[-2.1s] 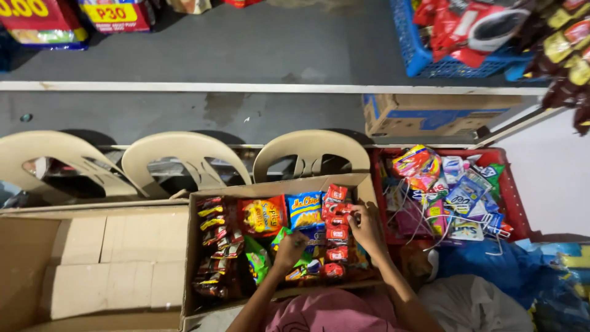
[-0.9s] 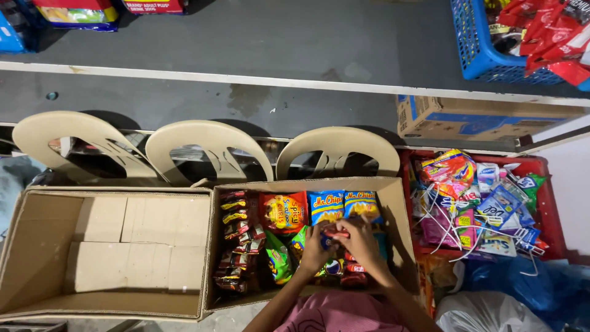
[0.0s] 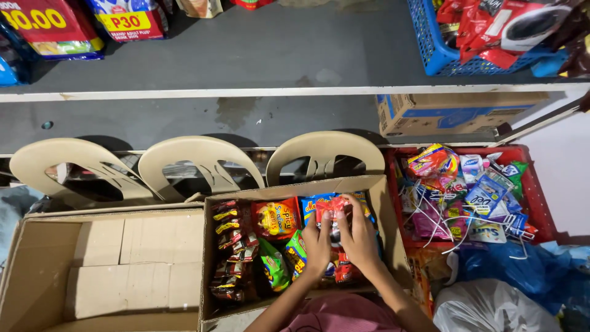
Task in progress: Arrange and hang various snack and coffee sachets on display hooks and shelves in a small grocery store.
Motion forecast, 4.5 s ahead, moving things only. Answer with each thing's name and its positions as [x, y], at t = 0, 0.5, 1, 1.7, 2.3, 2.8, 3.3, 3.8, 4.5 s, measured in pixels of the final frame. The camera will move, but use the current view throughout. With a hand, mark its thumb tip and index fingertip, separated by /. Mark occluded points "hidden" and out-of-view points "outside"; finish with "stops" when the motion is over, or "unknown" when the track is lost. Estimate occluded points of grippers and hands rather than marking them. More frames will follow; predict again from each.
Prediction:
red Great Taste coffee sachet: [333, 214] [339, 207] [360, 200] [459, 167] [576, 98] [534, 85] [505, 56] [491, 41] [487, 39]
left hand: [328, 213]/[330, 212] [335, 205]/[337, 201] [359, 195]/[356, 192] [471, 166]/[455, 146] outside outside [534, 62]/[560, 4] [517, 42]/outside [505, 50]/outside
right hand: [339, 212]/[342, 201] [349, 208]/[350, 204] [375, 193]/[369, 186] [507, 168]/[473, 158] outside outside [578, 45]/outside [554, 29]/outside [536, 34]/outside

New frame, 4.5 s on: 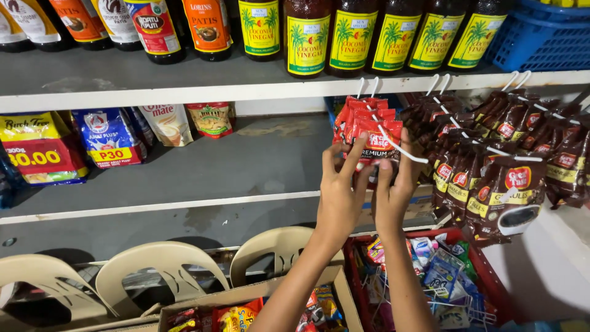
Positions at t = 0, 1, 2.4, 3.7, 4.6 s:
red Great Taste coffee sachet: hidden hidden [303, 328] [308, 322] [346, 282]
left hand: [369, 169]/[364, 136] [304, 275]/[307, 266] [290, 329]/[286, 323] [297, 320]/[290, 310] [322, 280]/[309, 256]
right hand: [386, 158]/[404, 133] [323, 274]/[321, 265] [304, 325]/[300, 325] [308, 315]/[306, 311] [347, 280]/[350, 265]

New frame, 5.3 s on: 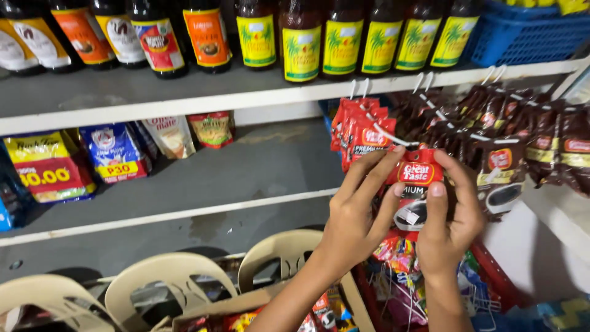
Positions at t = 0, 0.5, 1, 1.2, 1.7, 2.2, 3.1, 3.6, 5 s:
red Great Taste coffee sachet: [414, 189] [406, 179] [381, 165] [379, 160] [378, 163] [387, 161] [375, 155] stops
red Great Taste coffee sachet: hidden hidden hidden hidden hidden hidden [322, 297] [315, 321] [345, 283]
left hand: [399, 186]/[398, 151] [397, 176]/[392, 140] [374, 167]/[366, 133] [374, 164]/[366, 130] [372, 168]/[364, 133] [374, 189]/[363, 152] [303, 313]/[305, 308] outside [342, 300]/[335, 281]
right hand: [437, 182]/[440, 157] [428, 168]/[426, 146] [395, 154]/[396, 137] [393, 152]/[393, 135] [391, 156]/[394, 137] [390, 179]/[410, 154] [333, 301]/[331, 293] [315, 325]/[323, 306] [351, 280]/[349, 275]

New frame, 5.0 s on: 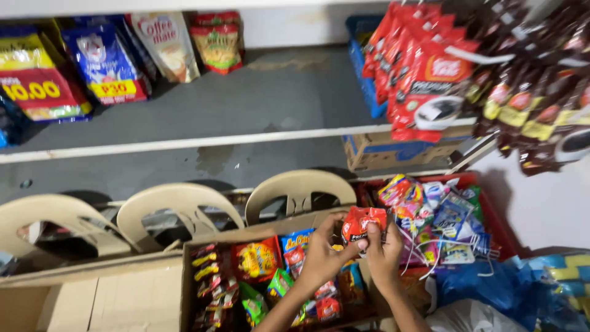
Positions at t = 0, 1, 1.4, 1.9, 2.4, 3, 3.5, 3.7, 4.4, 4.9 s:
red Great Taste coffee sachet: [364, 227] [472, 124] [455, 116] [437, 110] [437, 102] [432, 109] stops
red Great Taste coffee sachet: [297, 261] [297, 261] [297, 261] [297, 261] [297, 261] [297, 261] [297, 261] [300, 261] [303, 267] [312, 259]
left hand: [364, 243]/[357, 225] [491, 111]/[498, 81] [472, 105]/[470, 69] [447, 105]/[445, 69] [441, 107]/[436, 68] [385, 180]/[383, 155] [302, 257]/[304, 252] [298, 272]/[297, 267] [297, 274]/[295, 273] [313, 265]/[311, 258]
right hand: [371, 224]/[368, 220] [521, 99]/[528, 90] [494, 96]/[502, 77] [465, 99]/[478, 77] [461, 96]/[474, 75] [417, 165]/[452, 142] [324, 255]/[322, 245] [319, 269]/[317, 261] [310, 267]/[316, 263] [318, 255]/[320, 247]

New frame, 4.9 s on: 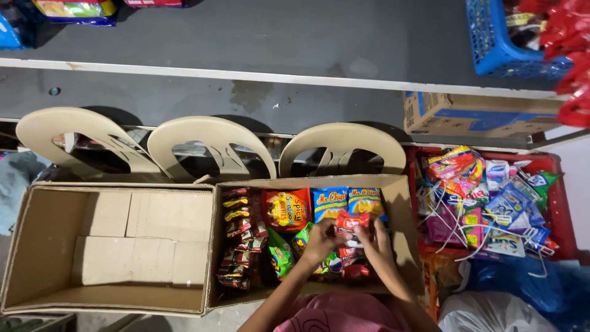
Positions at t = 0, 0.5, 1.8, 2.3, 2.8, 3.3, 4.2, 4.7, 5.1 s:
red Great Taste coffee sachet: [350, 230] [373, 240] [539, 270] outside outside outside outside outside outside
left hand: [350, 236]/[348, 227] [373, 252]/[371, 240] [543, 255]/[529, 236] outside outside outside outside outside [454, 211]/[447, 184]
right hand: [358, 227]/[361, 218] [377, 234]/[379, 230] [571, 258]/[563, 242] outside outside outside outside outside [485, 201]/[495, 201]

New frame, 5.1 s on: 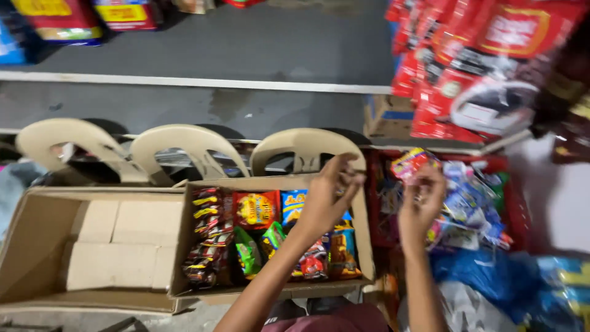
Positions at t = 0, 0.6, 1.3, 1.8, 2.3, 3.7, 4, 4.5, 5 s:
white wire display hook: hidden [418, 215] [418, 210] [361, 198] [317, 157] outside outside outside outside
left hand: [363, 180]/[356, 157] [386, 222]/[386, 216] [382, 227]/[384, 222] [358, 198]/[361, 205] [316, 161]/[320, 162] outside outside outside outside
right hand: [409, 178]/[418, 178] [405, 228]/[413, 223] [413, 226]/[414, 220] [368, 227]/[363, 222] [339, 206]/[330, 199] outside outside outside outside

